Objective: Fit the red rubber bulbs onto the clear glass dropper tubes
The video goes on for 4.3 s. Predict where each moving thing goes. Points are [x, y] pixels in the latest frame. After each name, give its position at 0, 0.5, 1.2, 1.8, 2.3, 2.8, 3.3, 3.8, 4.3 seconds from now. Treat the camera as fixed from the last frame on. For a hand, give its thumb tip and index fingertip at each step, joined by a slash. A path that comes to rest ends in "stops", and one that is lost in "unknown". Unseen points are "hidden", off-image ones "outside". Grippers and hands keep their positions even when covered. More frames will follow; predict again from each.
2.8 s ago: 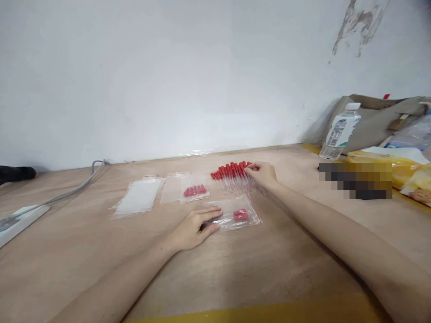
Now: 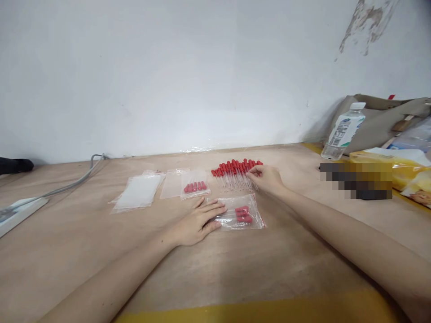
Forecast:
glass dropper with red bulb: hidden hidden [269, 188] [254, 204] [238, 206] [232, 208] stops
glass dropper with red bulb: hidden hidden hidden hidden hidden hidden hidden [257, 165] [273, 192]
right hand: [248, 173]/[249, 176] [232, 157]/[233, 159] [278, 178]/[281, 178] [259, 205]/[260, 202] [251, 202]/[250, 204] [256, 208]/[248, 209] [238, 160]/[240, 161] [260, 149]/[261, 151] [282, 179]/[282, 181]

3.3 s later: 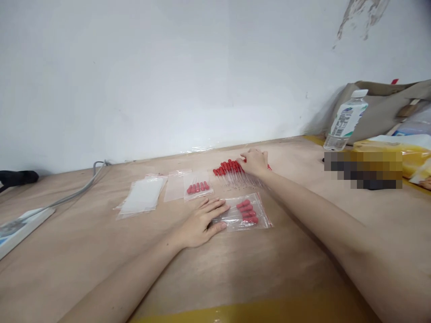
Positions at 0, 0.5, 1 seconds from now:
glass dropper with red bulb: hidden [258, 161] [277, 188]
right hand: [239, 158]/[241, 159] [260, 146]/[261, 148] [284, 174]/[285, 177]

